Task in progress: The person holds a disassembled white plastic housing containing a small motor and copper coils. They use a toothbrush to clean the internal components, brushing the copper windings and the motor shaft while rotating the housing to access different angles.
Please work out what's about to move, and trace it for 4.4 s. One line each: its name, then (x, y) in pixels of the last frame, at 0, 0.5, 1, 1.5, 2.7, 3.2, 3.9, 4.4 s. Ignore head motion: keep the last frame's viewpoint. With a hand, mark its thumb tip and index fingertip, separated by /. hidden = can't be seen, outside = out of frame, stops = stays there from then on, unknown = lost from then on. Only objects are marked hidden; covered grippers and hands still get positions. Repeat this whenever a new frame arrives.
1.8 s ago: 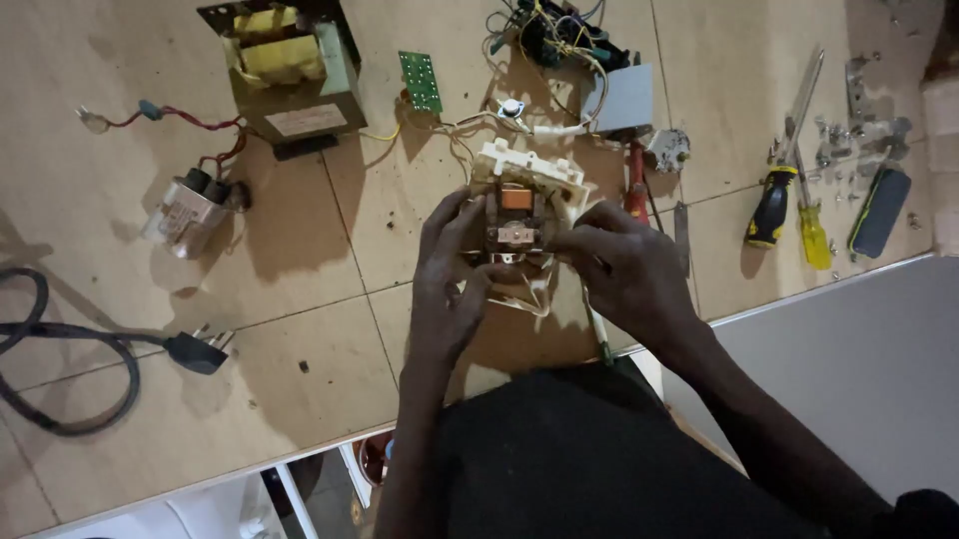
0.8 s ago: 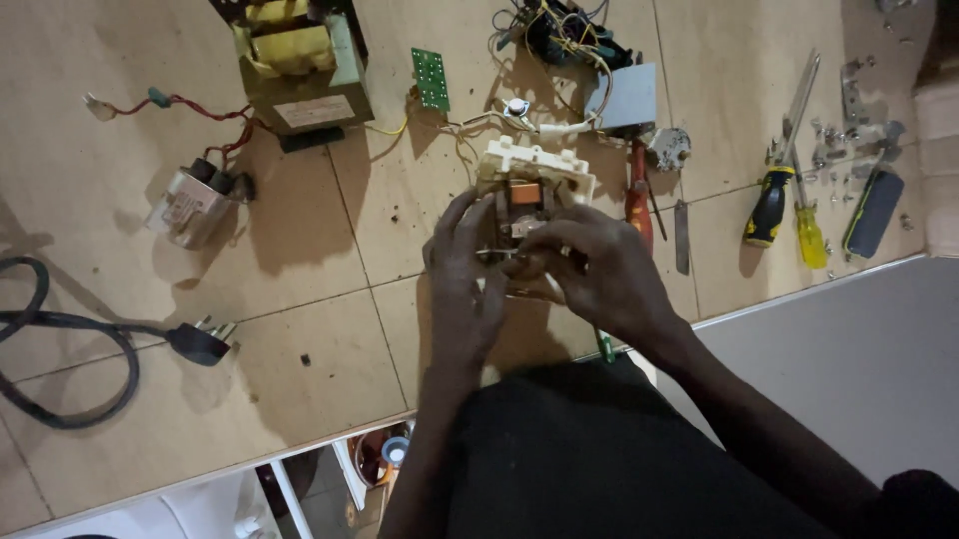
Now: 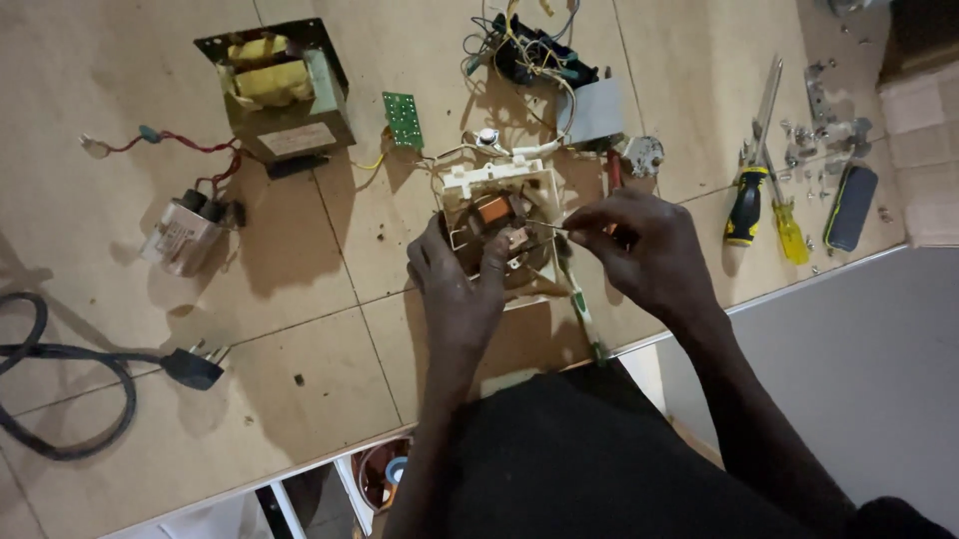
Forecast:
left hand: (508, 242)/(444, 219) (503, 231)/(441, 203) (515, 221)/(453, 187) (509, 230)/(455, 202) (511, 228)/(455, 193) stops
right hand: (571, 231)/(567, 221) (572, 237)/(564, 232) (577, 219)/(561, 216) (583, 238)/(570, 231) (594, 250)/(585, 240) (593, 244)/(585, 235) (584, 245)/(575, 238) (578, 241)/(565, 229)

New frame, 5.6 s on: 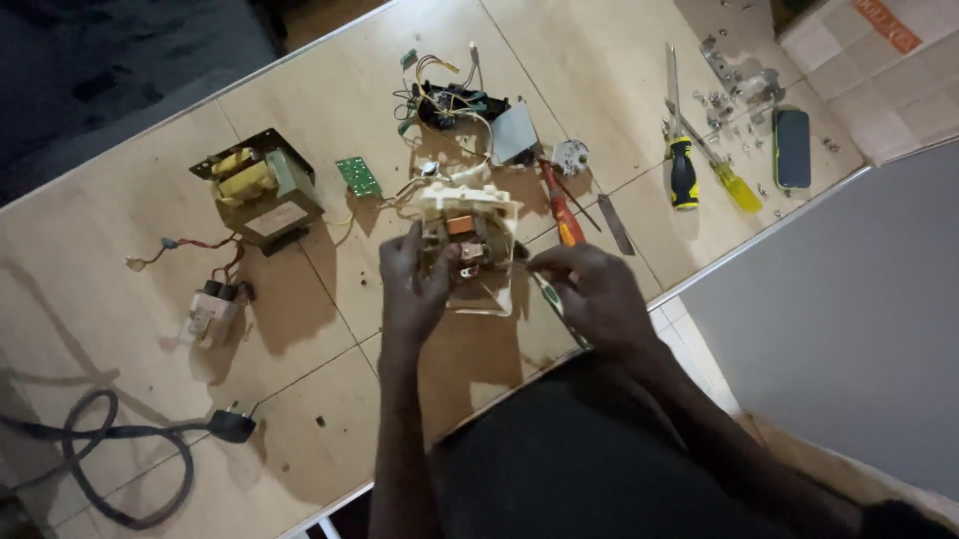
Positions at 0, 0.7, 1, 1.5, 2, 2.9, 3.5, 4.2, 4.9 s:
white plastic housing with motor: (469, 249) (467, 242) (461, 238) (446, 273) (428, 285) (407, 299) (405, 311) stops
thin cleaning stick: (520, 262) hidden hidden hidden (482, 257) (481, 303) (434, 322) (442, 335) (427, 338)
left hand: (462, 250)/(422, 225) (508, 255)/(410, 247) (483, 261)/(412, 222) (428, 295)/(407, 249) (423, 321)/(394, 323) (384, 312)/(370, 299) (364, 296)/(368, 306) (375, 307)/(366, 305) (366, 306)/(361, 309)
right hand: (548, 277)/(529, 262) (535, 179)/(533, 165) (505, 208)/(495, 190) (512, 307)/(512, 284) (473, 282)/(475, 241) (497, 307)/(476, 296) (469, 320)/(454, 318) (483, 353)/(458, 337) (465, 340)/(440, 331)

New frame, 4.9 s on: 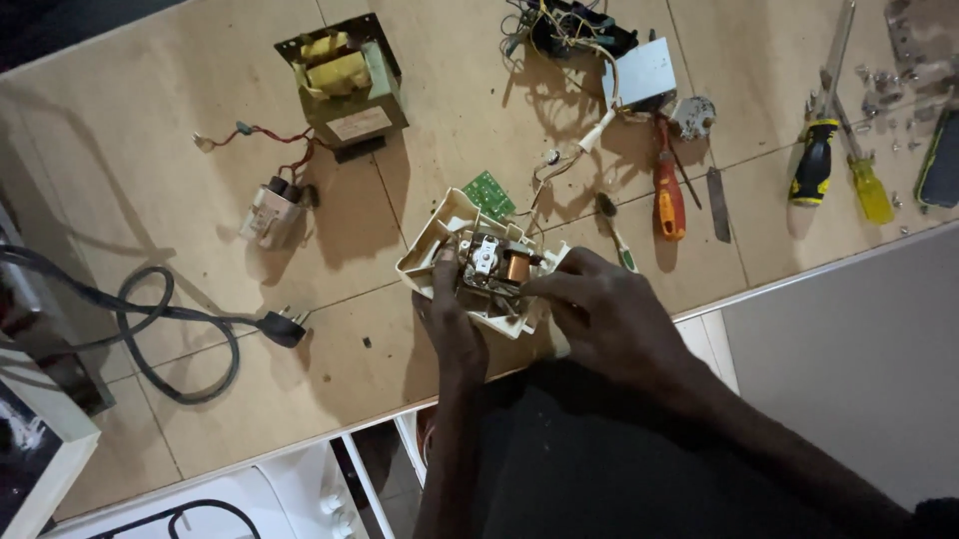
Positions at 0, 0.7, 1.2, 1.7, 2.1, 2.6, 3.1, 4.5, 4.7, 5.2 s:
white plastic housing with motor: (484, 264) (489, 262) (493, 262) (492, 261) (491, 261) (494, 259) (495, 260) (510, 260) stops
left hand: (451, 244)/(437, 243) (459, 252)/(445, 244) (465, 241)/(443, 242) (465, 249)/(449, 240) (463, 253)/(445, 249) (464, 249)/(444, 247) (469, 243)/(449, 243) (497, 253)/(477, 249) (490, 254)/(468, 247) (489, 246)/(461, 240)
right hand: (551, 303)/(525, 287) (570, 298)/(542, 290) (567, 303)/(536, 295) (572, 294)/(542, 286) (563, 291)/(538, 287) (558, 299)/(532, 290) (545, 306)/(520, 288) (557, 308)/(529, 296) (564, 308)/(536, 291) (546, 296)/(527, 282)

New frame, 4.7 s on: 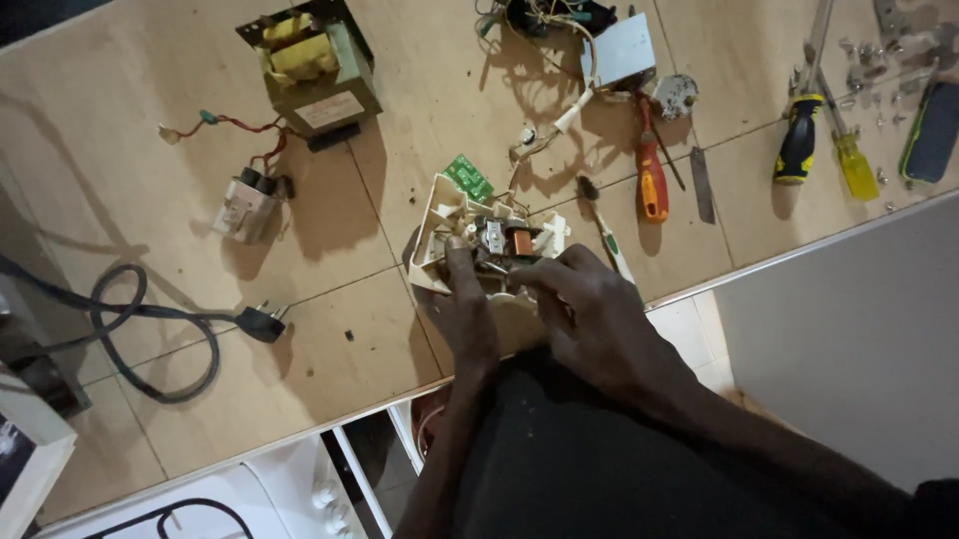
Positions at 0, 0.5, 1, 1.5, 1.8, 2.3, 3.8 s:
thin cleaning stick: (498, 273) (488, 269) (484, 272) (488, 273) (488, 272) (486, 272) (554, 240)
left hand: (465, 240)/(444, 234) (463, 232)/(436, 226) (464, 239)/(441, 227) (453, 243)/(430, 232) (459, 238)/(437, 231) (458, 232)/(433, 229) (449, 222)/(432, 226)
right hand: (541, 293)/(512, 277) (523, 281)/(503, 267) (531, 285)/(501, 270) (531, 289)/(503, 272) (532, 290)/(504, 273) (532, 295)/(495, 273) (558, 248)/(544, 226)

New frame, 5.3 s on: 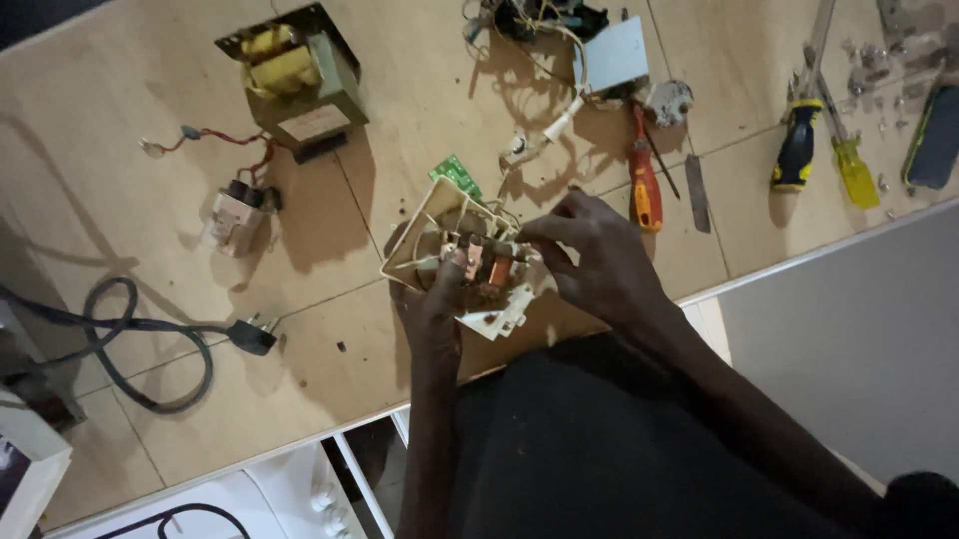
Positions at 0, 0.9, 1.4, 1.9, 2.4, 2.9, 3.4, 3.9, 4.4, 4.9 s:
thin cleaning stick: (511, 235) (505, 232) (497, 230) (508, 229) (504, 228) (497, 228) (492, 224) (489, 224) stops
left hand: (468, 241)/(427, 222) (464, 236)/(421, 214) (461, 233)/(424, 214) (470, 242)/(426, 216) (458, 228)/(439, 214) (456, 233)/(416, 208) (456, 228)/(413, 208) (462, 220)/(418, 202) (461, 229)/(415, 211) (460, 227)/(420, 203)
right hand: (540, 239)/(522, 239) (530, 229)/(512, 235) (529, 223)/(505, 229) (539, 224)/(523, 228) (532, 226)/(517, 227) (519, 222)/(510, 225) (513, 215)/(505, 225) (508, 214)/(496, 221) (509, 211)/(489, 219) (501, 216)/(489, 219)

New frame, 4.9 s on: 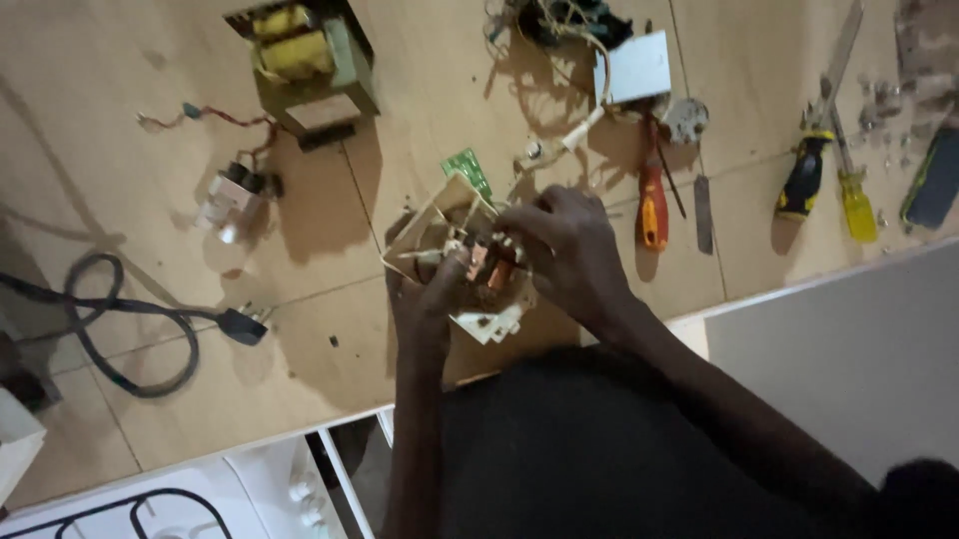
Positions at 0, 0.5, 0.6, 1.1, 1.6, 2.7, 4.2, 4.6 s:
thin cleaning stick: (491, 231) (499, 234) (499, 237) (495, 229) hidden (471, 214) (495, 224) (486, 227)
right hand: (510, 228)/(498, 230) (521, 227)/(504, 230) (523, 229)/(501, 229) (516, 226)/(503, 228) (505, 217)/(492, 225) (498, 211)/(488, 222) (514, 209)/(500, 218) (500, 225)/(491, 225)

